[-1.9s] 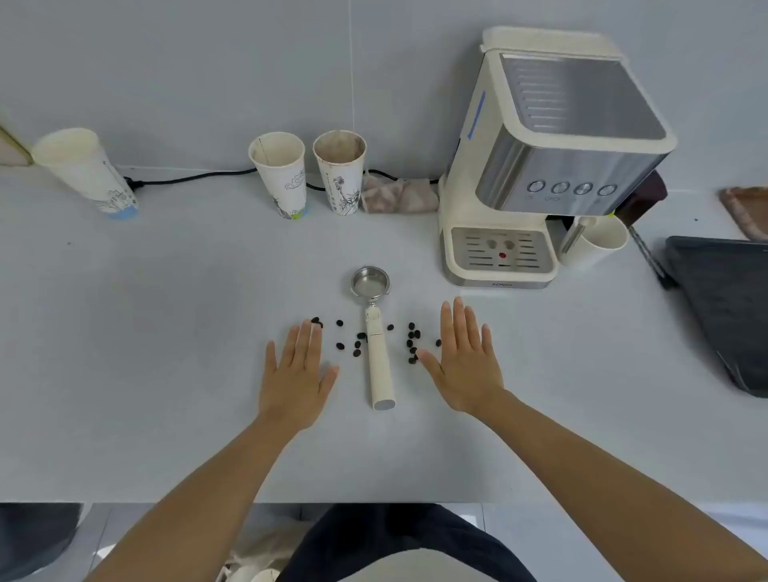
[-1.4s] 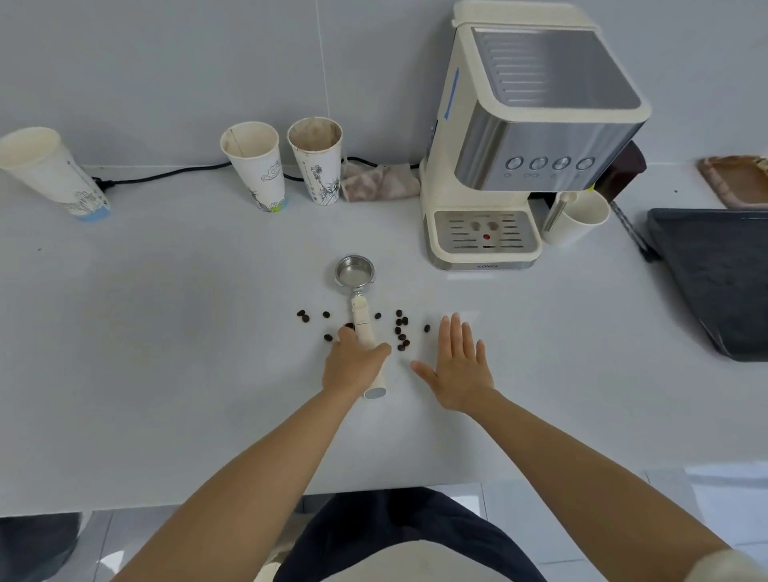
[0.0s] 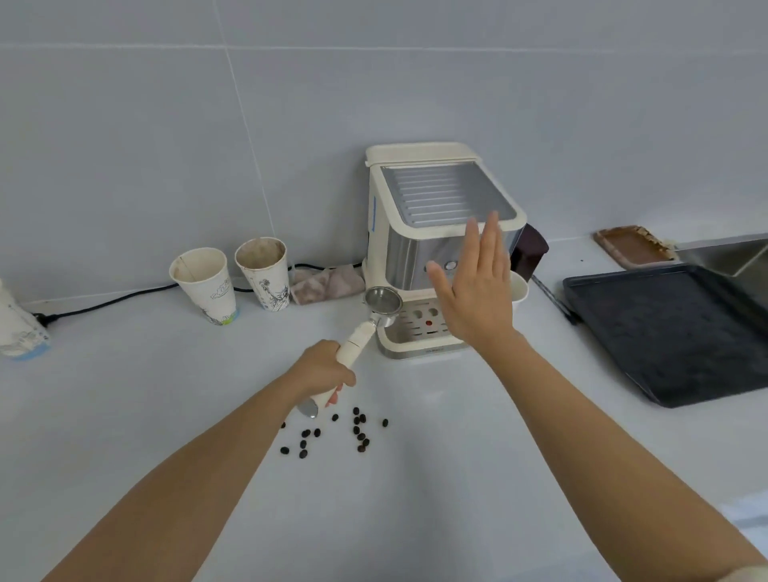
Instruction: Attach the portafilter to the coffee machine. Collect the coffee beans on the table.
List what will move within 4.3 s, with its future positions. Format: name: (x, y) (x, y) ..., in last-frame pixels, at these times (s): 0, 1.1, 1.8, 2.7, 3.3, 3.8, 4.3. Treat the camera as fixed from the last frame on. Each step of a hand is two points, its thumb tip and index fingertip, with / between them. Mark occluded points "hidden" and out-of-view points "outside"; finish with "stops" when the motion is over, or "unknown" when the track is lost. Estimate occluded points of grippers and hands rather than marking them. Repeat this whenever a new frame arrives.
cream-handled portafilter: (354, 344) (387, 295) (391, 292) (432, 298) (446, 302) (416, 333) (416, 333)
left hand: (352, 380)/(346, 364) (382, 320)/(384, 313) (385, 318)/(388, 312) (441, 336)/(436, 324) (456, 333)/(454, 325) (435, 327)/(416, 312) (316, 322)/(286, 282)
right hand: (432, 259)/(474, 217) (460, 212)/(469, 209) (461, 211)/(471, 200) (462, 212)/(472, 197) (460, 209)/(470, 193) (444, 219)/(468, 190) (356, 282)/(380, 225)

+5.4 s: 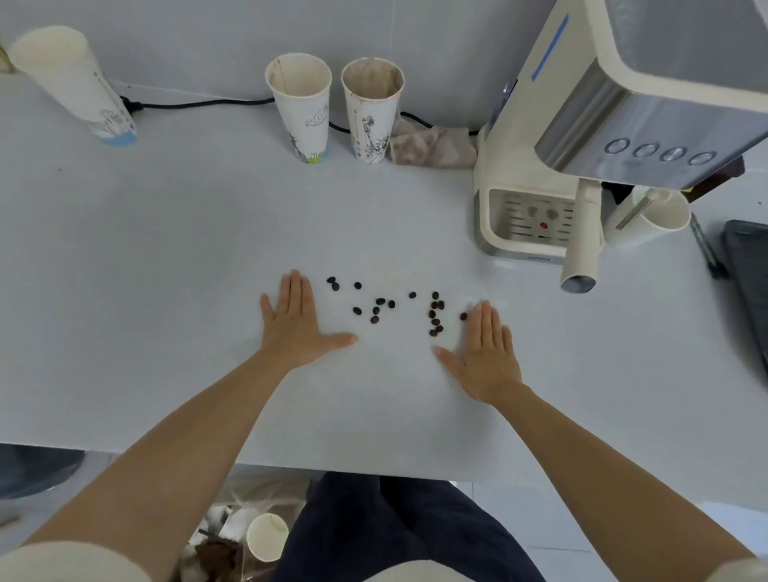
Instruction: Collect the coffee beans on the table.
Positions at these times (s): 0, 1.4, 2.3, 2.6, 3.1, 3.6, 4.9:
dark coffee beans: (394, 308) (394, 319) (388, 327) (383, 327) hidden hidden (365, 355)
left hand: (355, 336)/(300, 275) (407, 354)/(389, 283) (346, 316)/(357, 314) (322, 334)/(361, 342) (324, 341)/(365, 347) (315, 331)/(366, 340) (361, 328)/(383, 323)
right hand: (435, 345)/(480, 304) (382, 333)/(402, 285) (374, 343)/(375, 291) (374, 340)/(375, 310) (368, 312)/(378, 312) (361, 298)/(385, 316) (365, 308)/(370, 313)

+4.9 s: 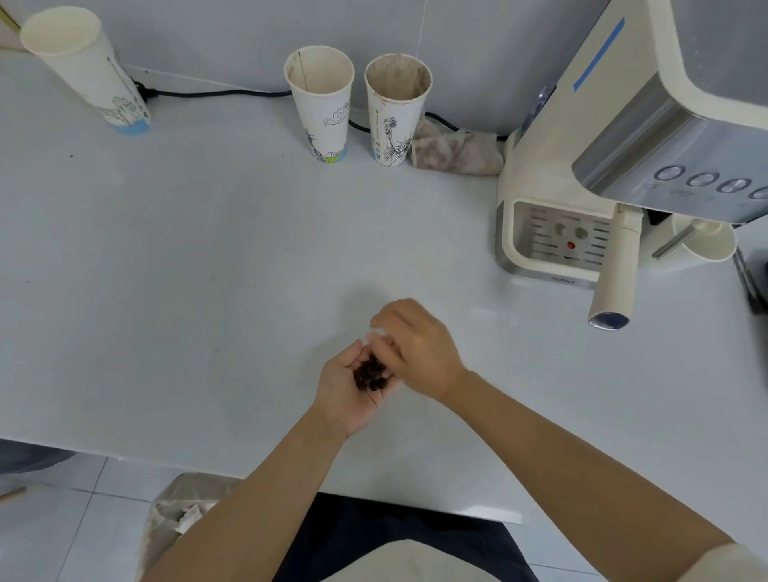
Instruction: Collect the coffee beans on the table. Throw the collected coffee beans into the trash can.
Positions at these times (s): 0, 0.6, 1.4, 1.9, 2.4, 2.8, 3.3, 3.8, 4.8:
dark coffee beans: (371, 374) (356, 385) (363, 381) (368, 373) (347, 383) (352, 393) (341, 407) (278, 468) outside
left hand: (368, 344)/(391, 343) (349, 355)/(383, 355) (356, 351)/(391, 351) (369, 344)/(382, 346) (340, 352)/(376, 352) (348, 363)/(382, 365) (338, 375)/(367, 376) (257, 438)/(286, 428) outside
right hand: (374, 328)/(378, 333) (406, 328)/(422, 324) (418, 321)/(430, 330) (357, 321)/(380, 348) (407, 316)/(407, 298) (454, 335)/(449, 330) (361, 380)/(356, 372) (293, 427)/(266, 441) outside

